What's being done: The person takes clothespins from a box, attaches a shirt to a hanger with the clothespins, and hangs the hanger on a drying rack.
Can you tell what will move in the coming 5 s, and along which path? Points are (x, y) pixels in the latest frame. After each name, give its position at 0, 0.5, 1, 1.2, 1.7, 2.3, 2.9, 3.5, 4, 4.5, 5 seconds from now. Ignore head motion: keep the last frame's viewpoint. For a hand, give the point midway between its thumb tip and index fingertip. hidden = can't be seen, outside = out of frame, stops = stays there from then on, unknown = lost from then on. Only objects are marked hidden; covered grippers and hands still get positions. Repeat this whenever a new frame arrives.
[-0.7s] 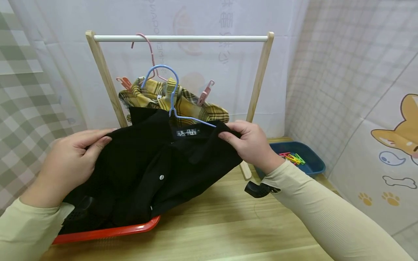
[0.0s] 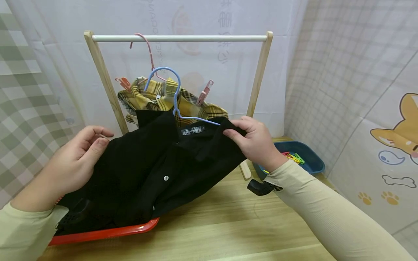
black shirt on blue hanger: (159, 165) (159, 166) (160, 167) (158, 170) (157, 170) (158, 168) (159, 171) (162, 177) (163, 176) (163, 176) (165, 171)
left hand: (113, 140) (115, 145) (109, 142) (109, 141) (108, 135) (111, 141) (118, 144) (118, 156) (115, 155) (119, 148) (121, 146)
right hand: (227, 131) (229, 128) (232, 133) (231, 149) (230, 139) (231, 138) (233, 140) (232, 141) (233, 141) (235, 142) (235, 136)

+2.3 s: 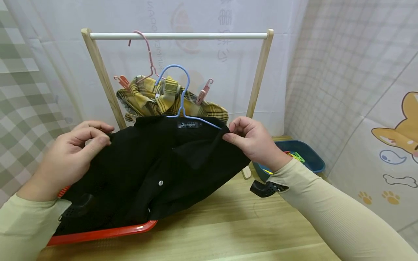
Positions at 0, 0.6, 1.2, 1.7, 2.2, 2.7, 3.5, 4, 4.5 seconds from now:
black shirt on blue hanger: (157, 168) (158, 170) (161, 177) (162, 176) (163, 176) (164, 171) (164, 169) (161, 165) (160, 166)
left hand: (109, 140) (117, 143) (117, 156) (114, 154) (118, 147) (120, 145) (121, 146) (109, 139) (106, 138)
right hand: (231, 137) (233, 140) (232, 140) (233, 141) (235, 141) (236, 136) (236, 131) (249, 121) (278, 145)

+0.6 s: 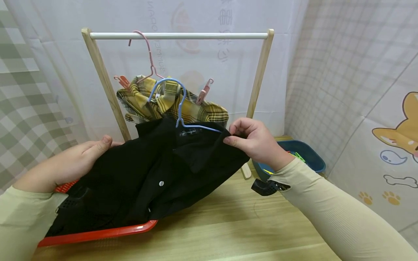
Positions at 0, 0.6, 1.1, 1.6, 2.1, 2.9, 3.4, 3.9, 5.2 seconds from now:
left hand: (117, 143) (117, 156) (114, 154) (118, 147) (120, 145) (121, 146) (109, 139) stops
right hand: (233, 140) (233, 140) (233, 141) (235, 141) (236, 136) (236, 132) (249, 122) (279, 145) (290, 172)

